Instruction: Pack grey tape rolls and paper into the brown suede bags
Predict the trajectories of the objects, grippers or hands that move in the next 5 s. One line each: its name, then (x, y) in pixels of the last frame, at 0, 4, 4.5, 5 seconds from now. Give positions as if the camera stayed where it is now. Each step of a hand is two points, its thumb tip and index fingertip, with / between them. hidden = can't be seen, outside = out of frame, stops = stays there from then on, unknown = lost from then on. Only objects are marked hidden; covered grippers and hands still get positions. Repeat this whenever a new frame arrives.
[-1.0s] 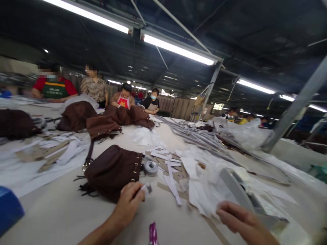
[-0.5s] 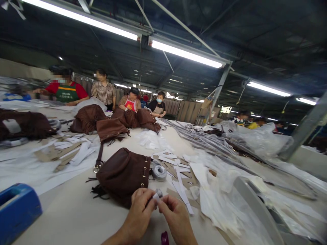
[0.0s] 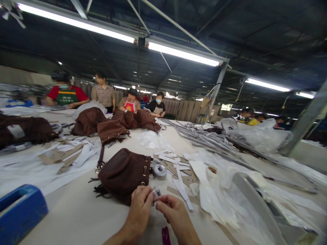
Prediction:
brown suede fringed bag: (125, 175) (127, 171) (130, 171) (137, 176)
grey tape roll: (156, 195) hidden (171, 176) (171, 176)
grey tape roll: (159, 170) (95, 172) (80, 180) (80, 180)
left hand: (153, 192)/(155, 199) (146, 182)/(145, 177) (141, 210)/(143, 207) (136, 196)/(137, 196)
right hand: (157, 202)/(158, 203) (156, 177)/(153, 173) (133, 183)/(127, 169) (138, 204)/(134, 207)

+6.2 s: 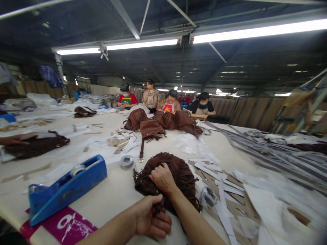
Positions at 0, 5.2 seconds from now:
brown suede fringed bag: (169, 180) (159, 189)
left hand: (164, 195)/(166, 211) (160, 209)/(161, 222)

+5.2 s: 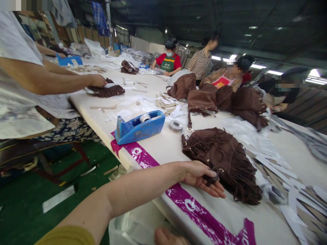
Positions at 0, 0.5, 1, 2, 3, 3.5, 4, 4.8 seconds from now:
brown suede fringed bag: (221, 161) (222, 158) (229, 157) (231, 156) (227, 156) (233, 155) (228, 153) (230, 155)
left hand: (214, 176)/(220, 187) (220, 174)/(219, 181) (229, 172)/(220, 174) (228, 180)/(221, 179) (216, 182)/(209, 172) (221, 174)/(217, 185) (225, 172)/(220, 177) (229, 181)/(223, 182)

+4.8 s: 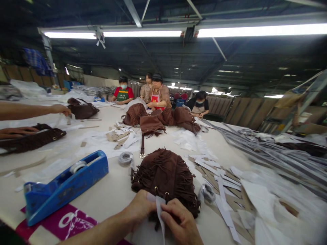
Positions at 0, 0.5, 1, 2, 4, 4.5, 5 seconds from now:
brown suede fringed bag: (165, 178) (165, 176) (165, 176) (164, 179) (159, 176) stops
translucent white wrapping paper: (156, 218) (153, 213) (154, 214) (150, 220) hidden hidden (150, 212)
left hand: (167, 209)/(164, 212) (146, 217)/(160, 210) (164, 208)/(163, 212) (162, 213)/(156, 205) unknown
right hand: (162, 212)/(158, 214) (162, 213)/(160, 213) (160, 210)/(155, 211) (155, 199)/(159, 184) unknown

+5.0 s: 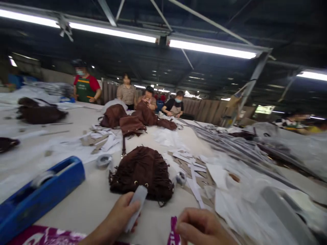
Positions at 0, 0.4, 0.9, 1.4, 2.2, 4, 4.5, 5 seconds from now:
translucent white wrapping paper: (136, 207) (136, 208) (136, 205) (135, 205) (137, 204) (135, 201) (139, 201) (143, 201)
left hand: (145, 201)/(140, 204) (142, 207)/(142, 206) (139, 199)/(140, 202) (144, 195)/(143, 203) (144, 195)/(146, 199) (143, 188)/(140, 201) unknown

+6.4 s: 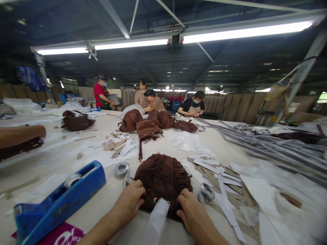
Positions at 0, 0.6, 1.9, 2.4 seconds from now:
translucent white wrapping paper: (157, 220) (155, 183) (156, 195) (162, 189)
left hand: (140, 200)/(145, 201) (133, 190)/(142, 189) (152, 202)/(156, 198) (136, 203)/(144, 189)
right hand: (183, 212)/(177, 209) (187, 216)/(180, 208) (200, 208)/(199, 209) (187, 213)/(175, 187)

